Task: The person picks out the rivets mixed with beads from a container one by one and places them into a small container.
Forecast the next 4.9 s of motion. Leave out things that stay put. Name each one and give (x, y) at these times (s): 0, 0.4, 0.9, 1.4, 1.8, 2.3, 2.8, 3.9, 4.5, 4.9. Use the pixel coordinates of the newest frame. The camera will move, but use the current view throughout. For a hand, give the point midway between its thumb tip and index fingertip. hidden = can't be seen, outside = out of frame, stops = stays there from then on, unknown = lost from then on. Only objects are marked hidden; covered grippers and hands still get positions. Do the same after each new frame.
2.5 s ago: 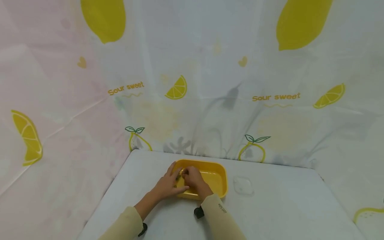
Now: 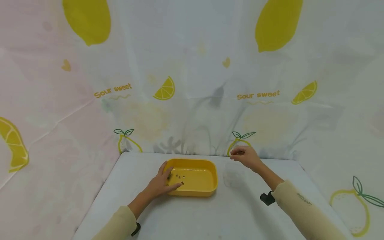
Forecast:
small metal rivet: (230, 157) (236, 158) (238, 160) (238, 162) (237, 164) (235, 167) (234, 172) hidden hidden hidden
right hand: (228, 156) (234, 158) (236, 160) (235, 163) (235, 165) (233, 168) (232, 173) (240, 157) (250, 162) (253, 162)

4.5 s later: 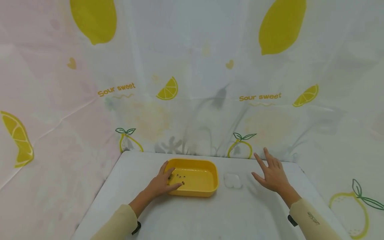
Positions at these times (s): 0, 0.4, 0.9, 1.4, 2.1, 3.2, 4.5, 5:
right hand: (251, 163) (254, 163) (249, 162) (233, 161) (216, 162) (185, 168) (170, 176) (168, 175)

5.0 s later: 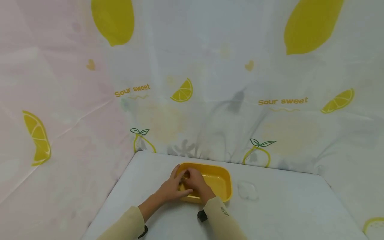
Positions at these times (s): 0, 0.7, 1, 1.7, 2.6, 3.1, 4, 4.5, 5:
small metal rivet: hidden hidden hidden hidden hidden (185, 176) (191, 171) (204, 167) (222, 165)
right hand: (179, 179) (179, 181) (179, 181) (180, 180) (180, 179) (181, 176) (187, 171) (200, 167) (219, 165)

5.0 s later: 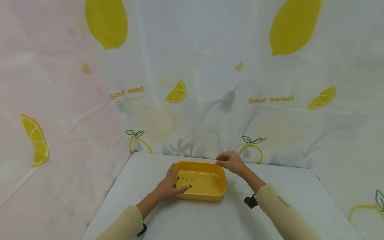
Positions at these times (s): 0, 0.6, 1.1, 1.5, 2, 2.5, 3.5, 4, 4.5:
small metal rivet: (216, 162) (235, 165) (243, 169) (246, 172) (247, 176) (246, 179) (243, 180) stops
right hand: (213, 162) (232, 165) (240, 169) (243, 172) (244, 177) (243, 180) (240, 181) stops

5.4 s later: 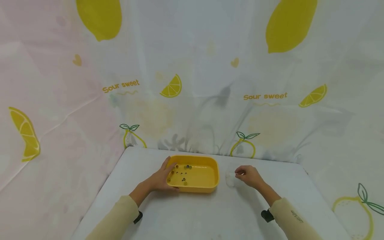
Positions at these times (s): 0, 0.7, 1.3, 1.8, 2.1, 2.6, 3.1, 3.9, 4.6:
right hand: (233, 175) (233, 175) (234, 175) (234, 163) (229, 162) (220, 161) (215, 162) (207, 166) (192, 168)

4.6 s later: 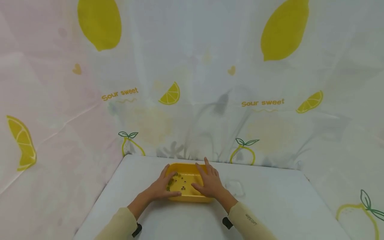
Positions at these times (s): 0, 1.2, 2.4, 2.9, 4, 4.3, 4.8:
right hand: (191, 174) (180, 182) (180, 186) stops

